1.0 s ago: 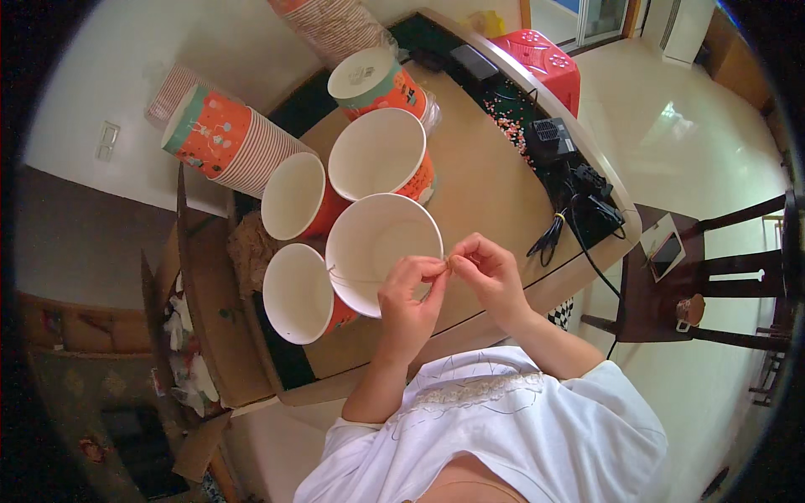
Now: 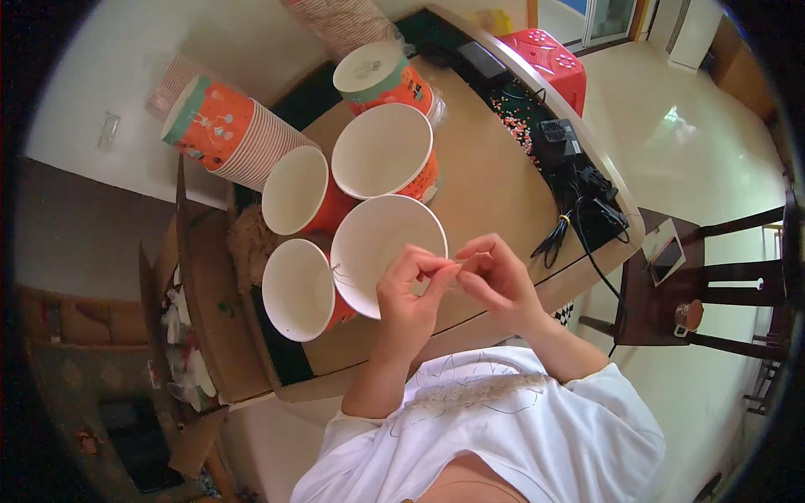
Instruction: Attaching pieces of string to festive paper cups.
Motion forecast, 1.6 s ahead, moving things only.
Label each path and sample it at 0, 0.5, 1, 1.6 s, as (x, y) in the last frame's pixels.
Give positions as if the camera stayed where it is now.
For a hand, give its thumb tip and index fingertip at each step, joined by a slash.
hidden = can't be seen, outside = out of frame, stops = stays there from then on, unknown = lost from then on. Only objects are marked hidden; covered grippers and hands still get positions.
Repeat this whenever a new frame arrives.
thin piece of twine: (455, 263) (449, 267) (439, 267) (455, 273)
left hand: (452, 269)/(446, 268) (445, 263)/(432, 256) (434, 281)/(437, 251) (439, 262)/(441, 258)
right hand: (460, 277)/(459, 256) (463, 261)/(465, 258) (450, 262)/(454, 257) (464, 265)/(464, 260)

